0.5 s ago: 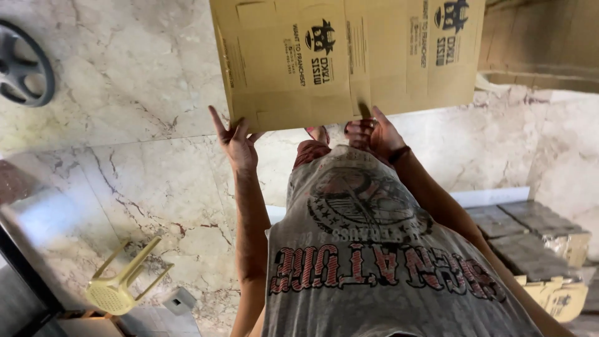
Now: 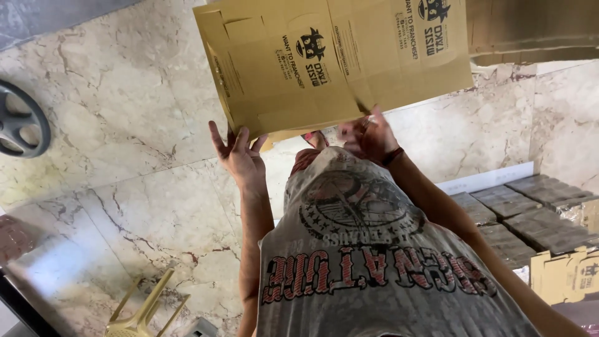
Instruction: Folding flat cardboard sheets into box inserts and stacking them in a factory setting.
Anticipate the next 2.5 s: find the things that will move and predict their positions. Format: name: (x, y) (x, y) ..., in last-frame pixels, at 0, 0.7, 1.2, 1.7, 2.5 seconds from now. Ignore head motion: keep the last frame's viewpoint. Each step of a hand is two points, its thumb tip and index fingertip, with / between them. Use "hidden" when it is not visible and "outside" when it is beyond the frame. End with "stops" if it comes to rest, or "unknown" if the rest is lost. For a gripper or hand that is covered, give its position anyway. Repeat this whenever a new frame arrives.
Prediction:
flat printed brown cardboard sheet: (337, 51) (348, 54) (349, 49) (361, 42) (350, 70)
left hand: (244, 133)/(211, 129) (313, 136)/(327, 133) (299, 111)/(310, 108) (291, 110)/(284, 103) (326, 158)/(322, 158)
right hand: (377, 97)/(351, 110) (382, 82)/(380, 84) (414, 99)/(386, 118) (462, 57)/(465, 54) (474, 97)/(455, 97)

